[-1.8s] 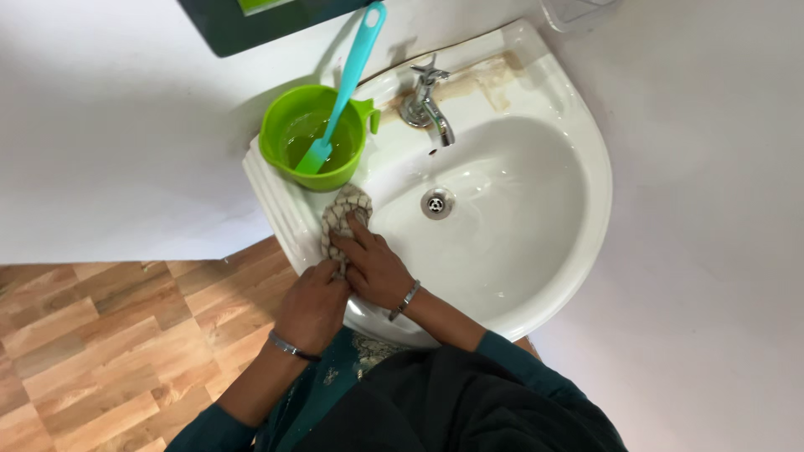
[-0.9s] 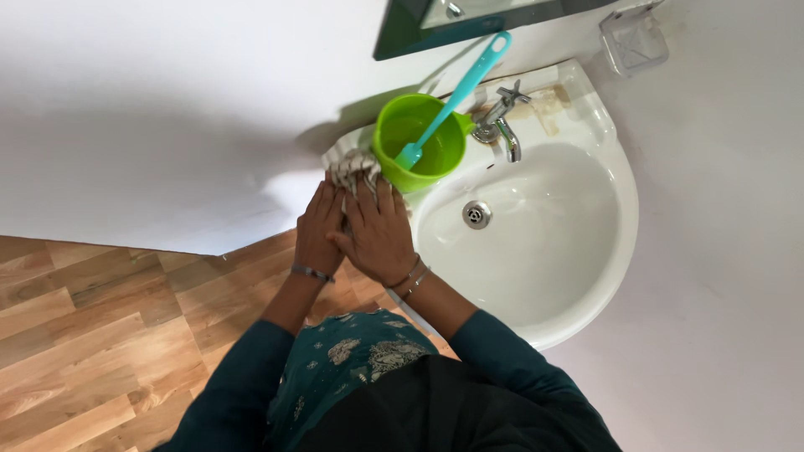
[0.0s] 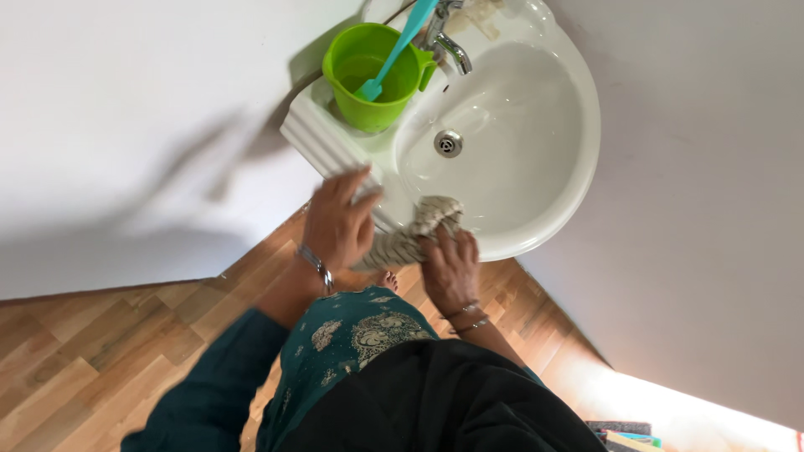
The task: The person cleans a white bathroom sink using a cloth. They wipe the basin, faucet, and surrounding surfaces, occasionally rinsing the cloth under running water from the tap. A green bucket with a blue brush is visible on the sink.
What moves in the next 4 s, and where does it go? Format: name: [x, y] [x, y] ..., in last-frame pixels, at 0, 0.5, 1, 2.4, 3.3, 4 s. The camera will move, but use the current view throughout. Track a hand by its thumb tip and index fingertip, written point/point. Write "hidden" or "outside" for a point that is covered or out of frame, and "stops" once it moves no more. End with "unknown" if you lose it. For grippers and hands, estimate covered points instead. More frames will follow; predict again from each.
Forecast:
beige checked cloth: [418, 232] [443, 198] hidden [404, 258] [478, 243] [565, 182]
green plastic mug with blue brush: [373, 75] [366, 70] [379, 23] [351, 80] stops
left hand: [366, 209]/[379, 189] [356, 99]/[358, 103] [367, 68]/[372, 66] [393, 171]/[415, 156] [496, 285]/[521, 244] [572, 185]/[564, 137]
right hand: [422, 253]/[423, 236] [465, 185]/[463, 159] [335, 127]/[338, 86] [340, 229]/[346, 198] [471, 273]/[488, 239] [567, 140]/[570, 123]

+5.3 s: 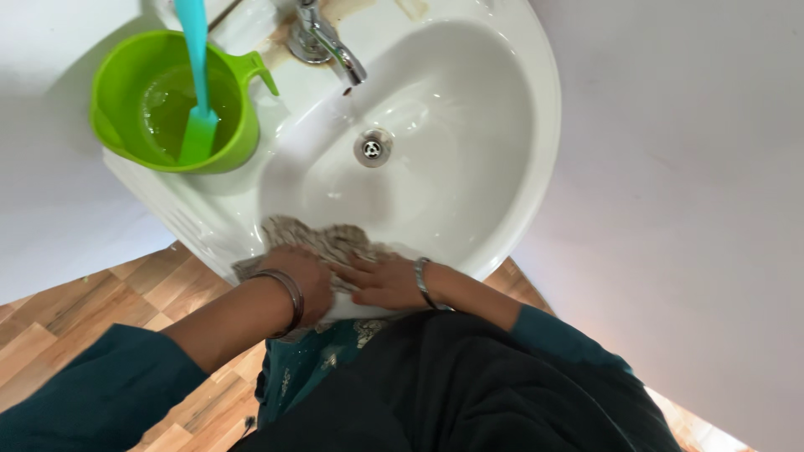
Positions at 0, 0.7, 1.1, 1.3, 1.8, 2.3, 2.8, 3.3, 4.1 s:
beige checked cloth: [320, 245] [404, 45] [397, 92] [373, 140] [447, 231] [519, 57] outside outside [467, 208]
left hand: [321, 296]/[319, 275] [377, 94]/[391, 48] [385, 145]/[391, 109] [375, 192]/[372, 159] [436, 285]/[454, 258] [532, 124]/[533, 69] outside [504, 7]/outside [460, 264]/[485, 222]
right hand: [354, 297]/[335, 262] [396, 97]/[401, 51] [387, 144]/[393, 102] [372, 193]/[378, 154] [459, 255]/[463, 240] [541, 53]/[546, 23] outside outside [489, 228]/[509, 212]

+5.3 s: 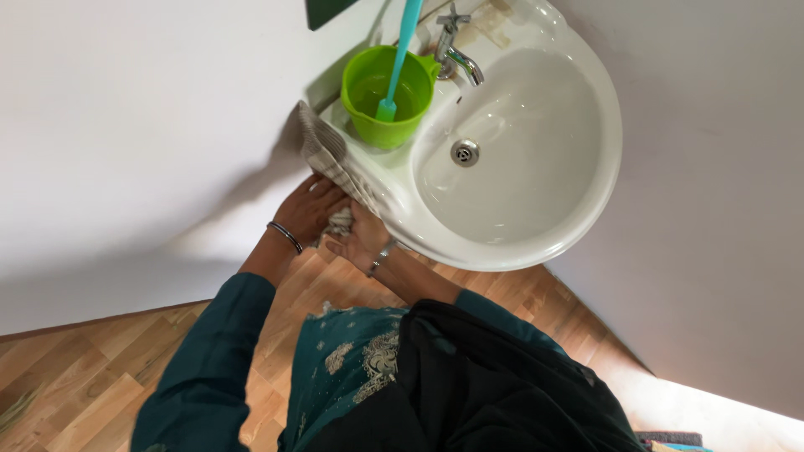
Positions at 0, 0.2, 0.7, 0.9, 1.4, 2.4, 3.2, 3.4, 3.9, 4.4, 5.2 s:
beige checked cloth: [333, 169] [306, 155] [420, 231] [417, 217] [373, 174] [470, 19] [545, 173] [522, 236] [502, 134] [457, 225] [483, 96]
left hand: [330, 217]/[349, 194] [306, 219]/[326, 176] [419, 268]/[424, 244] [423, 264]/[432, 221] [417, 200]/[411, 169] [509, 65]/[489, 24] [567, 223]/[560, 202] [543, 264]/[542, 268] [525, 175]/[524, 163] [490, 252]/[477, 251] [459, 142]/[471, 116]
right hand: [353, 198]/[335, 208] [326, 180]/[315, 194] [446, 275]/[457, 251] [439, 260]/[458, 231] [419, 168]/[396, 191] [492, 15]/[481, 6] [576, 186]/[577, 174] [556, 250]/[557, 243] [537, 138]/[535, 126] [488, 267]/[470, 238] [501, 112]/[497, 104]

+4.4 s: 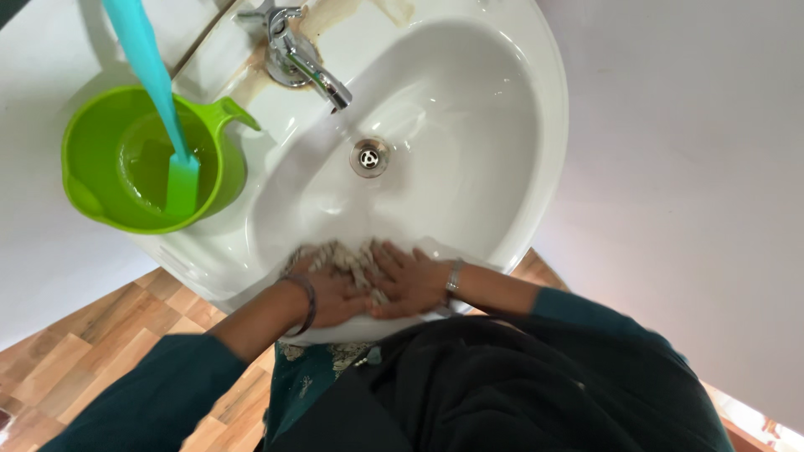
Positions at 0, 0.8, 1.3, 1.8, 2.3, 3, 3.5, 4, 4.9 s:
beige checked cloth: [342, 264] [368, 88] [438, 138] [457, 266] [546, 50] outside outside outside outside
left hand: [371, 306]/[370, 289] [347, 148]/[360, 112] [443, 183]/[453, 163] [427, 287]/[424, 281] [500, 11]/outside outside outside [360, 70]/[338, 29] [436, 13]/outside
right hand: [375, 316]/[366, 268] [387, 114]/[383, 102] [474, 165]/[463, 134] [494, 272]/[480, 269] [576, 67]/[608, 27] outside outside [320, 61]/outside outside

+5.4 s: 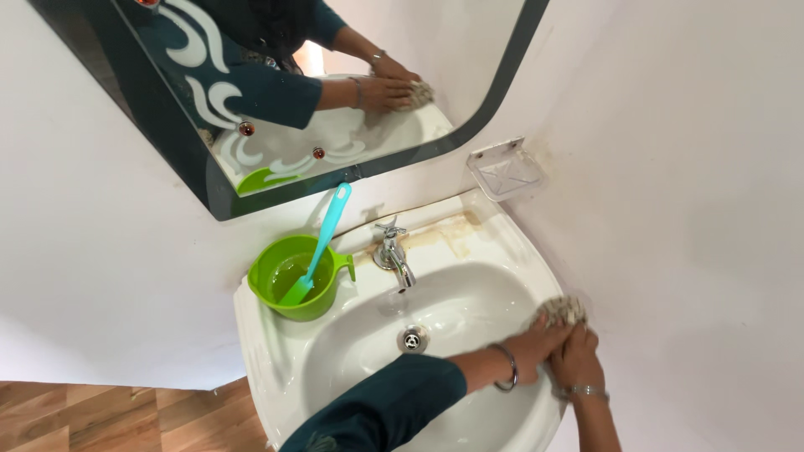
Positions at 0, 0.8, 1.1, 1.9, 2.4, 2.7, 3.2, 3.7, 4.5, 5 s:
beige checked cloth: [562, 314] outside [358, 415] [347, 316] [347, 312] [351, 349] [395, 424] [316, 343] [445, 403] [505, 287]
left hand: [532, 370]/[572, 326] outside [316, 442]/[338, 426] [319, 322]/[323, 303] [328, 325]/[329, 311] [314, 370]/[325, 346] [335, 433]/[357, 419] [272, 349]/[292, 332] [442, 447]/[445, 416] [486, 328]/[488, 305]
right hand: [552, 340]/[578, 322] outside outside/[385, 450] [313, 355]/[315, 315] [319, 371]/[318, 323] [329, 398]/[329, 363] outside/[396, 442] [294, 388]/[297, 343] [456, 427]/[465, 424] [504, 306]/[500, 281]

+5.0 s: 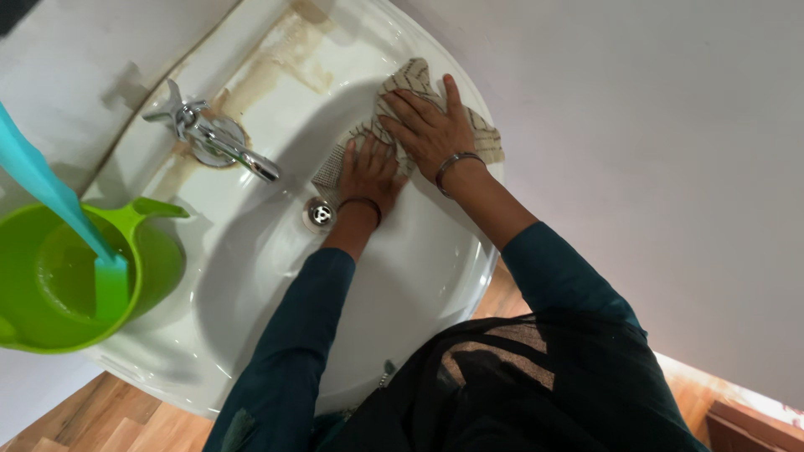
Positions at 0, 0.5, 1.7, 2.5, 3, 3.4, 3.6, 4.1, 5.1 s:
beige checked cloth: [396, 119] [297, 154] [348, 346] [442, 103] [337, 50] [257, 21] [232, 43] [275, 39] [441, 221]
left hand: [403, 177]/[393, 149] [278, 253]/[274, 214] [347, 398]/[339, 376] [476, 188]/[444, 133] [353, 46]/[308, 21] [294, 104]/[264, 65] [298, 150]/[266, 119] [340, 34]/outside [447, 291]/[457, 251]
right hand: [406, 146]/[384, 118] [294, 215]/[268, 186] [361, 385]/[391, 374] [441, 120]/[453, 63] [300, 13]/outside [238, 72]/[215, 15] [232, 117]/[201, 78] outside [460, 238]/[494, 207]

